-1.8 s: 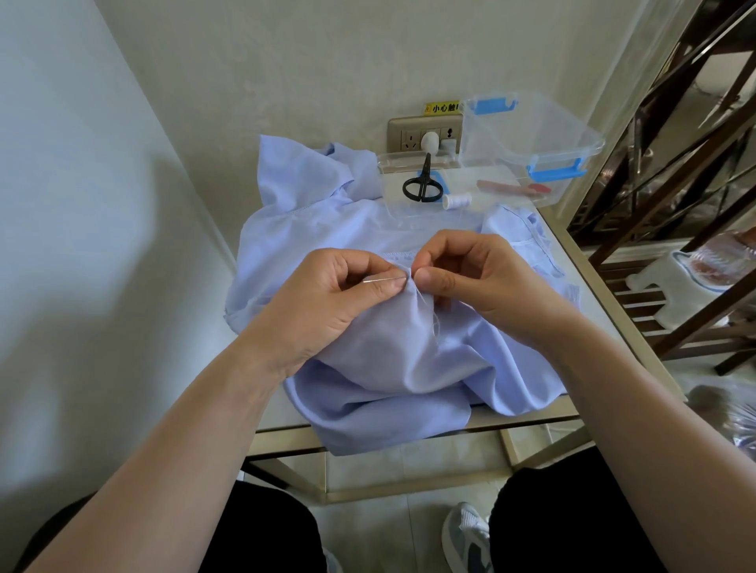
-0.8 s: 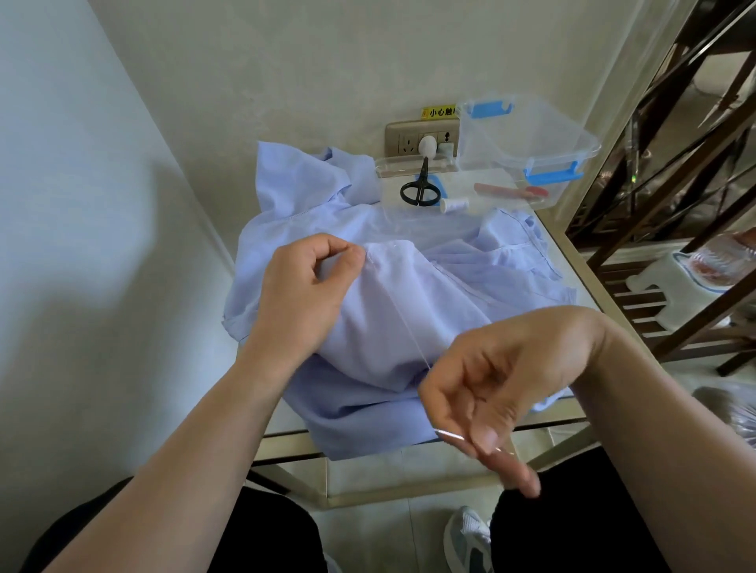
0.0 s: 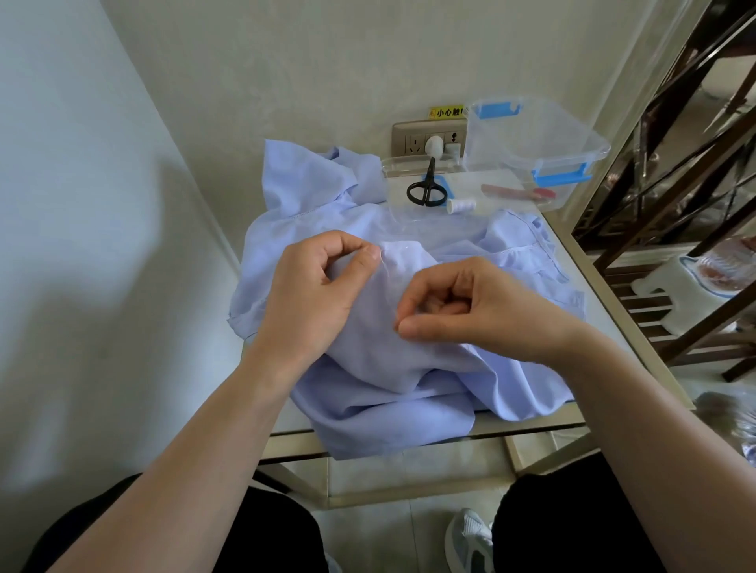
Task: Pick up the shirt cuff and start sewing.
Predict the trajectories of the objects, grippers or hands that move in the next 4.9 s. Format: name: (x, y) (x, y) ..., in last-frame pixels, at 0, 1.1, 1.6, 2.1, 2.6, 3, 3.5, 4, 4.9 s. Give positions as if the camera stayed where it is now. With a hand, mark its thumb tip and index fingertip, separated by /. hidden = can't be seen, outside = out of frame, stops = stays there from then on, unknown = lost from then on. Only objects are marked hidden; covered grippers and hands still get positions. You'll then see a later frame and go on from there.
light blue shirt: (380, 319) (389, 320) (394, 317) (390, 318) (393, 318) (391, 321) (392, 318) (389, 320) (388, 333)
sewing needle with white thread: (397, 326) (402, 268) (412, 234) (419, 233) (418, 239) (425, 236) (427, 234) (410, 248) (408, 262)
left hand: (375, 246)/(383, 260) (390, 255)/(396, 272) (393, 259)/(402, 271) (393, 256)/(379, 258) (396, 271)/(389, 275) (384, 269)/(378, 273) (386, 257)/(385, 291) (390, 252)/(385, 279) (380, 253)/(374, 282)
right hand: (401, 331)/(406, 333) (406, 279)/(413, 282) (420, 255)/(434, 266) (429, 254)/(435, 262) (431, 260)/(440, 267) (437, 257)/(444, 264) (436, 254)/(440, 260) (405, 247)/(432, 244) (417, 262)/(410, 270)

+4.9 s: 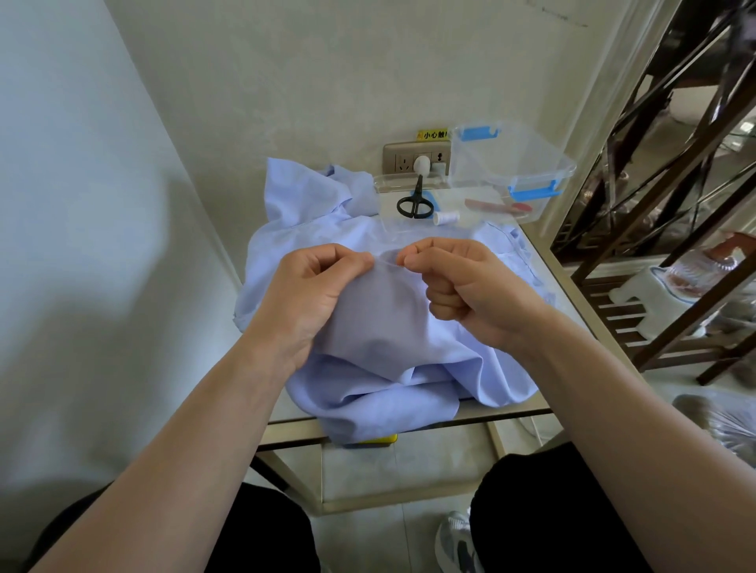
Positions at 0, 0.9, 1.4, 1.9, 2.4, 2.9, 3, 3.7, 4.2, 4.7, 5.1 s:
light blue shirt: (380, 317) (413, 321) (413, 321) (413, 321) (413, 321) (413, 321) (413, 321) (413, 321) (413, 321) (384, 322) (372, 314)
sewing needle with white thread: (398, 262) (419, 271) (445, 272) (429, 278) (449, 279) (435, 284) (445, 282) (483, 248) (456, 236) (382, 254) (412, 244)
left hand: (373, 255)/(368, 279) (414, 268)/(417, 255) (371, 251)/(378, 247) (425, 271)/(431, 267) (381, 254)/(390, 248) (436, 276)/(437, 283) (416, 267)/(417, 278) (364, 267)/(369, 279) (343, 261)/(349, 274) (347, 276)/(361, 274) (303, 314)/(300, 314)
right hand: (406, 262)/(399, 269) (427, 264)/(424, 280) (452, 267)/(452, 278) (432, 271)/(436, 288) (455, 275)/(455, 288) (441, 277)/(443, 292) (447, 275)/(449, 288) (487, 244)/(503, 256) (462, 237)/(441, 242) (376, 269)/(378, 276) (409, 265)/(414, 277)

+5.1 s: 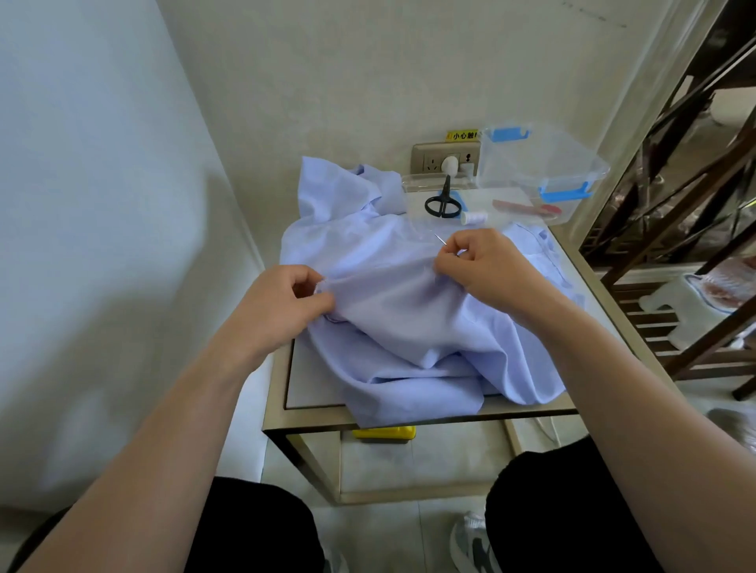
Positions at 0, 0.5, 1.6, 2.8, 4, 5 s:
light blue shirt: (408, 305) (409, 302) (425, 307) (424, 308) (421, 311) (416, 312)
sewing needle with white thread: (443, 241) (477, 230) (441, 257) (434, 272) (427, 283) (425, 277)
left hand: (337, 305)/(333, 305) (318, 242)/(336, 245) (409, 254)/(409, 267) (403, 260)/(412, 264) (410, 267)/(406, 274) (400, 272)/(412, 278)
right hand: (439, 262)/(444, 273) (440, 254)/(454, 267) (428, 265)/(432, 268) (458, 274)/(420, 269) (447, 292)/(429, 287) (442, 276)/(432, 281)

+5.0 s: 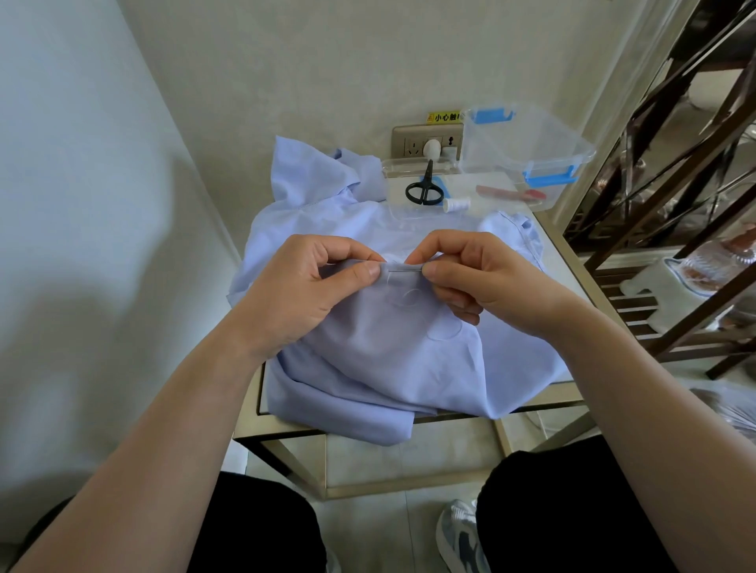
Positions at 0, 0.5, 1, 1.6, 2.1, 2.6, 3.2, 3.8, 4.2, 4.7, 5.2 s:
sewing needle with white thread: (404, 271) (406, 267) (397, 265) (391, 263) (406, 260) (403, 279) (405, 260) (423, 227) (395, 256) (396, 264) (398, 266)
left hand: (377, 266)/(389, 272) (390, 266)/(399, 273) (393, 264)/(400, 274) (401, 258)/(398, 271) (377, 252)/(376, 269) (368, 243)/(370, 254) (378, 249)/(379, 266) (370, 246)/(379, 255) (376, 256)/(383, 266) (371, 255)/(370, 270) (372, 257)/(371, 268)
right hand: (422, 269)/(411, 276) (422, 270)/(414, 272) (413, 263)/(404, 260) (394, 265)/(396, 262) (407, 245)/(415, 244) (403, 279)/(399, 289) (388, 268)/(398, 275) (428, 232)/(421, 224) (406, 260)/(417, 267) (415, 271)/(426, 272) (417, 271)/(431, 270)

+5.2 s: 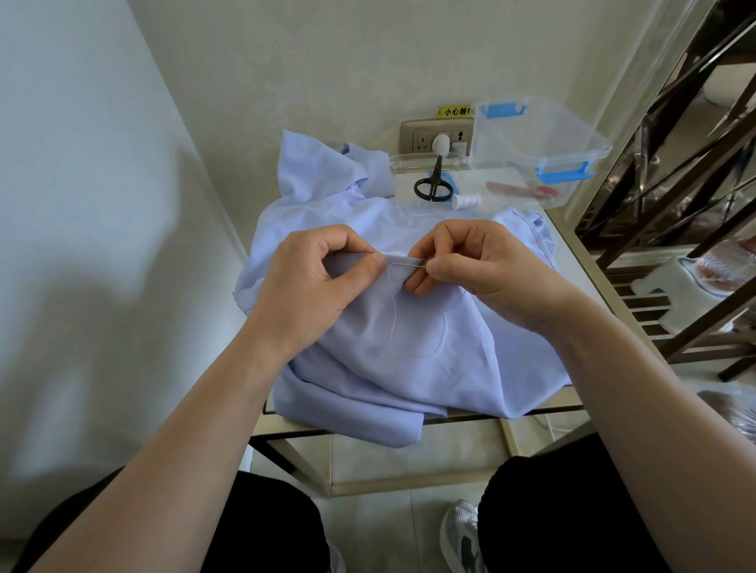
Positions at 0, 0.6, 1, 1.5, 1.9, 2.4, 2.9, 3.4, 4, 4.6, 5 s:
light blue shirt: (393, 314) (393, 315) (392, 315) (393, 315) (393, 315) (394, 316) (389, 320) (392, 312) (369, 309) (392, 310) (392, 308)
sewing needle with white thread: (409, 265) (406, 263) (409, 260) (397, 263) (388, 259) (390, 251) (397, 265) (402, 244) (382, 333) (407, 236) (395, 217)
left hand: (382, 255)/(381, 267) (381, 254)/(387, 264) (380, 255)/(396, 264) (394, 263)/(402, 273) (393, 259)/(403, 271) (394, 255)/(401, 274) (367, 243)/(373, 266) (371, 237)/(378, 253) (376, 238)/(376, 264) (366, 241)/(375, 256) (363, 243)/(374, 265)
right hand: (428, 269)/(443, 269) (424, 268)/(436, 269) (430, 264)/(432, 268) (418, 264)/(423, 270) (418, 263)/(419, 272) (400, 263)/(406, 252) (394, 281)/(399, 281) (393, 268)/(404, 270) (381, 349)/(392, 348) (429, 240)/(411, 238) (414, 220)/(416, 237)

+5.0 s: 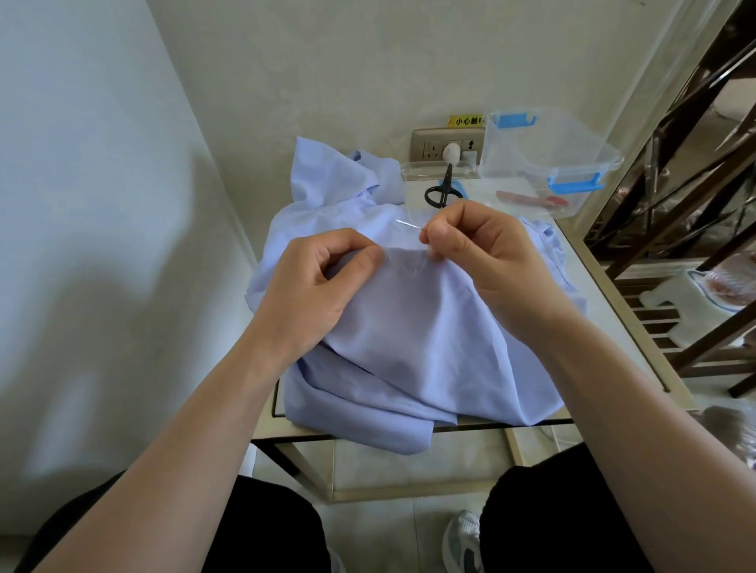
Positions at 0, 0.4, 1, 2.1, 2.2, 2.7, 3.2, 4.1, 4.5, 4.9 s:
sewing needle with white thread: (410, 225) (394, 254) (403, 257) (397, 261) (397, 261) (399, 254) (399, 256) (405, 252) (382, 262) (380, 251)
left hand: (378, 249)/(388, 271) (371, 255)/(381, 272) (375, 251)/(371, 274) (373, 256)/(373, 274) (375, 258)/(372, 275) (372, 251)/(382, 259) (380, 256)/(392, 266) (385, 250)/(397, 260) (401, 260)/(407, 273) (395, 258)/(403, 274)
right hand: (428, 227)/(430, 244) (412, 254)/(418, 268) (419, 254)/(434, 265) (414, 261)/(432, 268) (410, 261)/(430, 269) (417, 249)/(419, 264) (414, 250)/(420, 263) (424, 248)/(429, 262) (412, 256)/(418, 268) (410, 259)/(414, 256)

